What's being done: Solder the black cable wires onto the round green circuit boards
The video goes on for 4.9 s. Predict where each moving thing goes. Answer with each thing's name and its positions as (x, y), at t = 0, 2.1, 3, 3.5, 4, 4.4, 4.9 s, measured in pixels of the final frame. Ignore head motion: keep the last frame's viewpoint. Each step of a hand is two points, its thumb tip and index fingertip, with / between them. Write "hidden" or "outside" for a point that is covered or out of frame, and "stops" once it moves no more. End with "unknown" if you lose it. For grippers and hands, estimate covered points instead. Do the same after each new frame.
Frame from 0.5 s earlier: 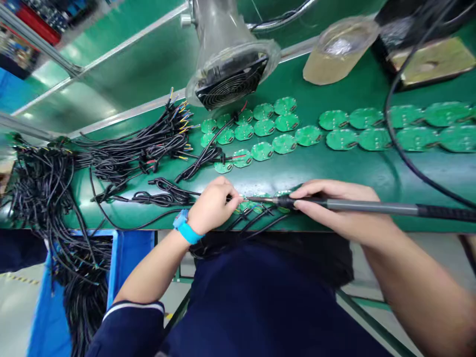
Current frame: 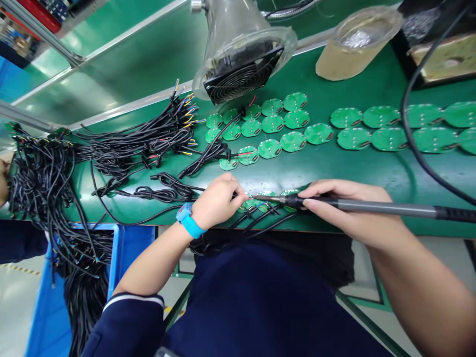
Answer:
soldering iron: (357, 206) (437, 205) (410, 201) (411, 199) (409, 212) (418, 203) (407, 200)
black cable with colored leads: (175, 185) (194, 176) (188, 179) stops
left hand: (246, 196)/(243, 202) (281, 197)/(274, 200) (270, 192)/(260, 197) (271, 193)/(260, 197) (271, 192)/(261, 198) (271, 193)/(261, 198) (276, 199)/(266, 199)
right hand: (302, 200)/(301, 196) (366, 189)/(360, 191) (339, 193)/(336, 195) (346, 194)/(342, 196) (339, 202)/(339, 205) (353, 195)/(349, 194) (347, 195)/(341, 195)

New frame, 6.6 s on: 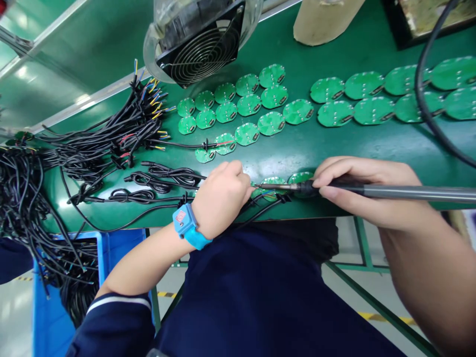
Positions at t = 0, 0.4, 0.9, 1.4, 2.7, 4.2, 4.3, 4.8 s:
soldering iron: (370, 191) (373, 187) (376, 187) (373, 190) (416, 202) (443, 208) (441, 208) (437, 206)
black cable with colored leads: (178, 146) (178, 146) (178, 146) (178, 146) (169, 143) (183, 161) stops
left hand: (251, 189)/(243, 191) (250, 189)/(242, 190) (251, 188)/(243, 189) (252, 187)/(243, 190) (219, 145)/(220, 144) (278, 184)/(269, 190) stops
right hand: (315, 188)/(315, 189) (321, 185)/(321, 184) (325, 184)/(325, 184) (320, 187)/(320, 188) (345, 186)/(367, 174) (362, 194)/(374, 195) (361, 194)/(373, 196) (358, 192)/(371, 192)

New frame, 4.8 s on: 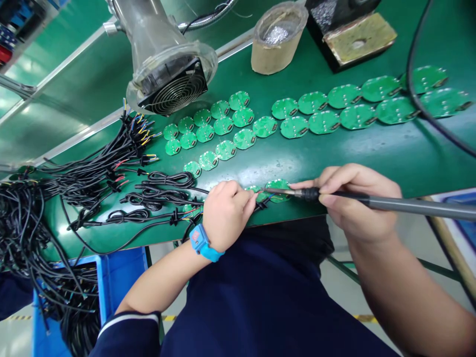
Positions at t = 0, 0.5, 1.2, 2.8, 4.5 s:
soldering iron: (372, 202) (371, 205) (385, 202) (375, 203) hidden
left hand: (258, 194)/(250, 199) (256, 194)/(252, 193) (255, 193)/(252, 194) (257, 193)/(252, 195) (121, 187)/(121, 190)
right hand: (317, 196)/(326, 195) (313, 197)/(321, 197) (329, 192)/(337, 192) (325, 196)/(332, 195) unknown

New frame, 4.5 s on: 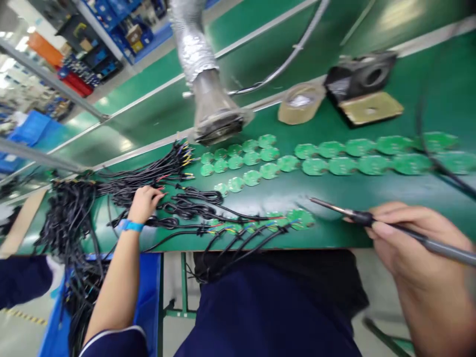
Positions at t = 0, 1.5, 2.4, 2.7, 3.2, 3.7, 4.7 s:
black cable with colored leads: (152, 196) (228, 191) stops
left hand: (162, 194)/(161, 197) (305, 212)/(296, 218) (304, 214)/(295, 219) (305, 214)/(296, 219) (305, 213)/(296, 218) (305, 213)/(296, 218) (311, 217)/(305, 217)

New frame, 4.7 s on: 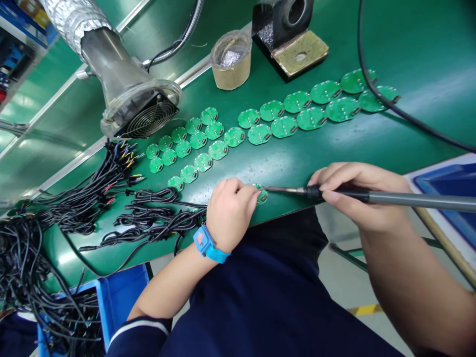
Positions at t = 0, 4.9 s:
soldering iron: (372, 197) (279, 187)
panel of round green circuit boards: (304, 110) (229, 193)
right hand: (320, 193)/(325, 191) (260, 202)/(256, 185)

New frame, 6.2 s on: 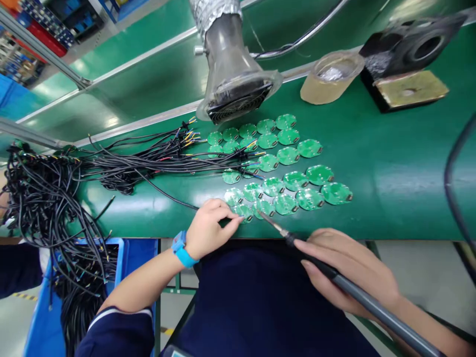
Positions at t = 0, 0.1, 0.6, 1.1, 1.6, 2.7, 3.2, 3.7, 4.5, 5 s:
soldering iron: (350, 288) (333, 289) (319, 290) (316, 288) (311, 287) (301, 289) (321, 263) (315, 272) (373, 254) (392, 273)
black cable with colored leads: (152, 184) (153, 185) (159, 188) (161, 189) (162, 189) (164, 191) (162, 191) (162, 191) (159, 187) (159, 187)
left hand: (241, 217)/(240, 220) (240, 220)/(237, 226) (241, 219)/(239, 227) (242, 220)/(239, 225) (241, 219)/(239, 224) (240, 218)/(237, 225) (238, 218)/(239, 222) (237, 215)/(240, 223) (240, 186)/(239, 183) (257, 177)/(259, 175)
right hand: (306, 254)/(293, 241) (296, 258)/(282, 252) (282, 259)/(271, 254) (281, 259)/(271, 253) (276, 259)/(266, 252) (270, 258)/(260, 252) (289, 244)/(280, 239) (277, 248)/(268, 241) (331, 234)/(332, 227) (336, 246)/(339, 238)

